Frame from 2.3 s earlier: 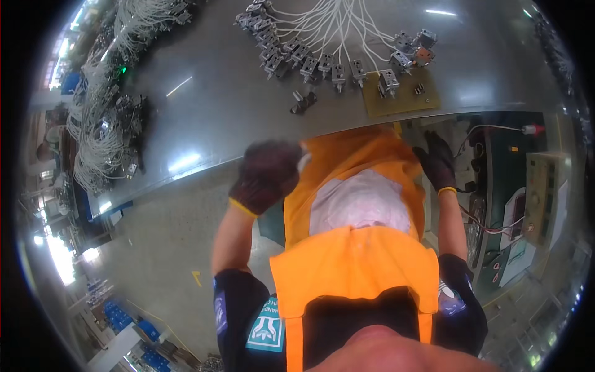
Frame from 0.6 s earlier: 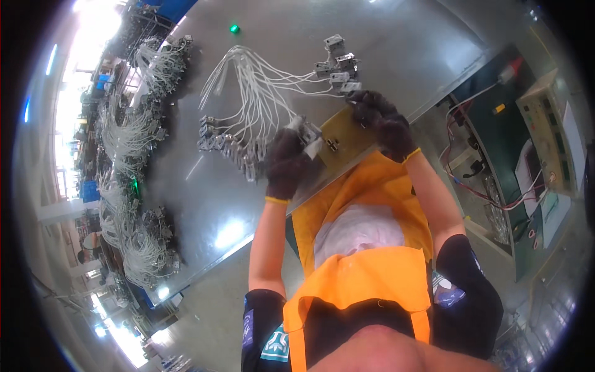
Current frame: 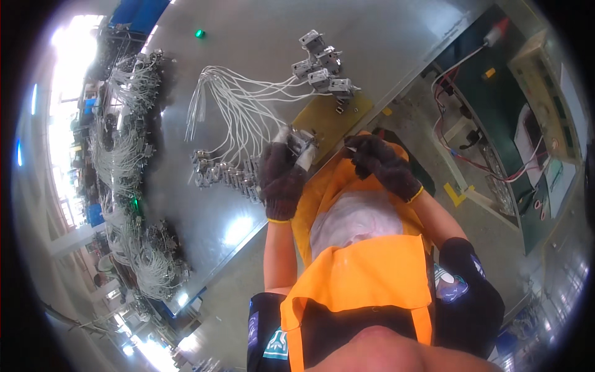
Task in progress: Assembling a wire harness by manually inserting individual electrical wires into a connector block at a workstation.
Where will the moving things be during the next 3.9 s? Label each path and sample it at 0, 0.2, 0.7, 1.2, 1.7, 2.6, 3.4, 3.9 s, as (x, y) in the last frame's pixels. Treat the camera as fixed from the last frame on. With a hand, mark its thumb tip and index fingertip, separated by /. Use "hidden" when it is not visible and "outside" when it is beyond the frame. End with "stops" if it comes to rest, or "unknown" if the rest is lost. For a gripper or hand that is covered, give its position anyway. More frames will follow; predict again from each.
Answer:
small dark metal tool: (352, 150) (344, 156) (331, 159) hidden hidden (334, 152) (325, 158) hidden
left hand: (311, 151)/(290, 129) (309, 148)/(286, 126) (315, 154)/(295, 130) (322, 141)/(302, 126) (322, 148)/(294, 123) (322, 145)/(301, 122) (309, 143)/(295, 121) (324, 135)/(304, 118)
right hand: (359, 155)/(349, 143) (349, 161)/(340, 151) (336, 170)/(324, 153) (338, 155)/(329, 149) (339, 166)/(330, 159) (339, 160)/(330, 147) (323, 164)/(316, 148) (336, 150)/(326, 138)

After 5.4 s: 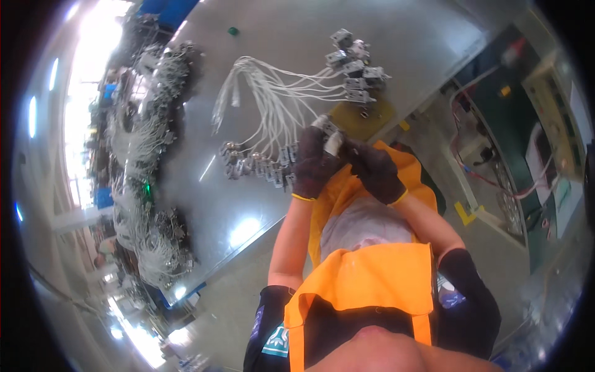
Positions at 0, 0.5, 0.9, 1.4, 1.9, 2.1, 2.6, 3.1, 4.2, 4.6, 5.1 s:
bundle of white wires with metal connector blocks: (282, 109) (280, 110) (280, 107) (278, 106) (278, 101) (281, 99) (279, 102) (281, 96) (280, 108) (278, 110) (278, 105)
left hand: (336, 138)/(326, 120) (338, 131)/(327, 116) (345, 138)/(330, 120) (342, 146)/(324, 124) (346, 139)/(334, 119) (348, 132)/(335, 114) (347, 136)/(330, 117) (323, 148)/(311, 127) (337, 144)/(323, 120) (346, 133)/(333, 117) (344, 144)/(336, 121)
right hand: (349, 159)/(344, 148) (349, 159)/(342, 149) (358, 155)/(351, 146) (365, 129)/(359, 127) (377, 152)/(369, 142) (358, 149)/(355, 137) (359, 146)/(357, 154) (314, 184)/(311, 175) (354, 163)/(347, 149) (351, 151)/(346, 145) (359, 124)/(356, 112)

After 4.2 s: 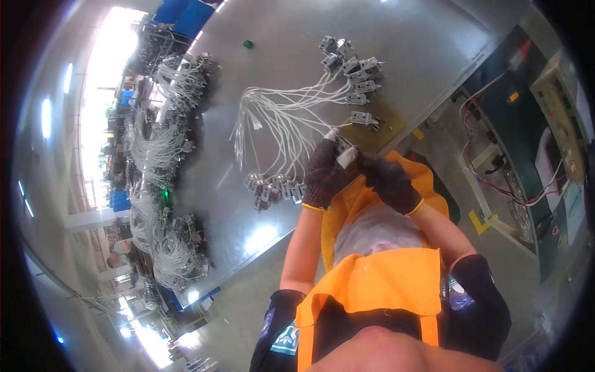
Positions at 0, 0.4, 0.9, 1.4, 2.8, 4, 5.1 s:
bundle of white wires with metal connector blocks: (296, 119) (294, 121) (293, 117) (298, 118) (295, 124) (289, 108) (294, 107)
small dark metal tool: hidden hidden hidden hidden hidden (366, 160) (377, 126)
left hand: (350, 154)/(337, 131) (358, 144)/(346, 128) (356, 154)/(349, 132) (355, 152)/(349, 126) (337, 194)/(329, 173) (352, 154)/(334, 134) (354, 153)/(337, 134)
right hand: (366, 173)/(359, 159) (363, 161)/(359, 155) (370, 135)/(367, 123) (367, 167)/(362, 163) (358, 184)/(351, 177) (364, 169)/(359, 159) (391, 126)/(379, 122)

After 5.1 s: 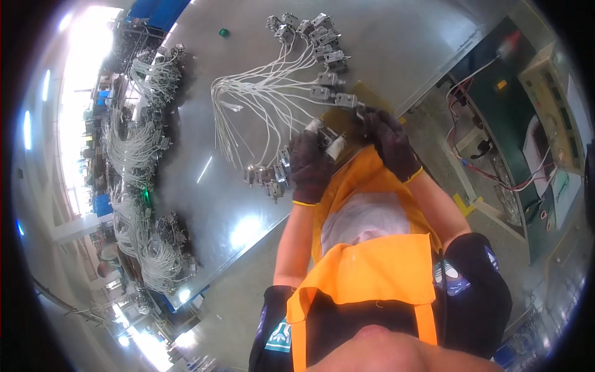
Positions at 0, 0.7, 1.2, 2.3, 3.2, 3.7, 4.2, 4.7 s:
bundle of white wires with metal connector blocks: (271, 100) (266, 103) (264, 104) (271, 102) (280, 91) (277, 87) (272, 89) (268, 90)
small dark metal tool: (361, 115) (353, 131) (348, 143) hidden hidden hidden hidden hidden
left hand: (337, 144)/(319, 125) (341, 135)/(320, 120) (331, 145)/(310, 126) (337, 135)/(325, 123) (338, 140)/(321, 118) (337, 136)/(322, 116) stops
right hand: (375, 115)/(362, 111) (348, 156)/(341, 150) (357, 130)/(349, 138) (346, 156)/(340, 149) (360, 118)/(349, 111) (372, 151)/(362, 145) (356, 151)/(350, 143) (363, 154)/(357, 145)

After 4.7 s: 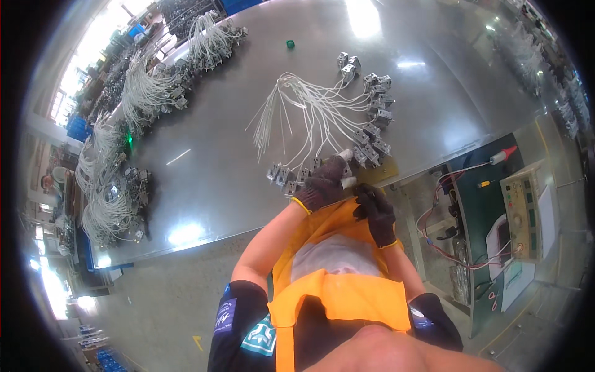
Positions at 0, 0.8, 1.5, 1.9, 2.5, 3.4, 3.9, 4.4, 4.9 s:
bundle of white wires with metal connector blocks: (318, 109) (320, 111) (325, 115) (329, 113) (329, 115) (327, 110) (319, 106) stops
left hand: (354, 181)/(350, 152) (355, 176)/(345, 153) (340, 180)/(334, 156) (341, 181)/(335, 157) (350, 177)/(339, 155) (347, 184)/(341, 156) (359, 180)/(354, 153) (357, 174)/(354, 156) (357, 173)/(350, 156)
right hand: (363, 197)/(361, 189) (360, 196)/(355, 189) (366, 170)/(364, 159) (381, 147)/(375, 141) (352, 193)/(353, 181) (364, 181)/(360, 181) (368, 202)/(366, 190) (361, 192)/(358, 183) (357, 192)/(354, 188)

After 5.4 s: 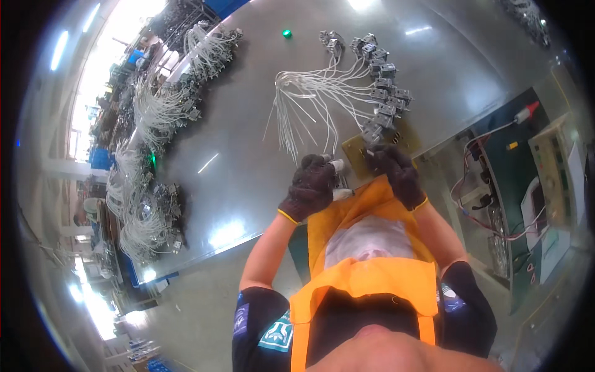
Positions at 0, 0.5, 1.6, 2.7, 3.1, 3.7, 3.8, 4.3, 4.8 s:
bundle of white wires with metal connector blocks: (332, 93) (330, 97) stops
small dark metal tool: (371, 153) hidden (379, 179) (384, 166) (385, 166) (387, 166) (388, 167) hidden hidden
left hand: (345, 195)/(341, 164) (341, 188)/(339, 167) (365, 163)/(354, 140) (371, 153)/(361, 142) (359, 157)/(348, 136) (367, 152)/(357, 136) (367, 153)/(357, 138) (367, 150)/(359, 137) (366, 165)/(351, 139)
right hand: (375, 165)/(368, 160) (372, 160)/(365, 154) (385, 181)/(378, 174) (377, 171)/(372, 167) (389, 155)/(384, 147) (375, 169)/(373, 159) (380, 170)/(376, 163) (377, 170)/(374, 163) (379, 166)/(374, 153)

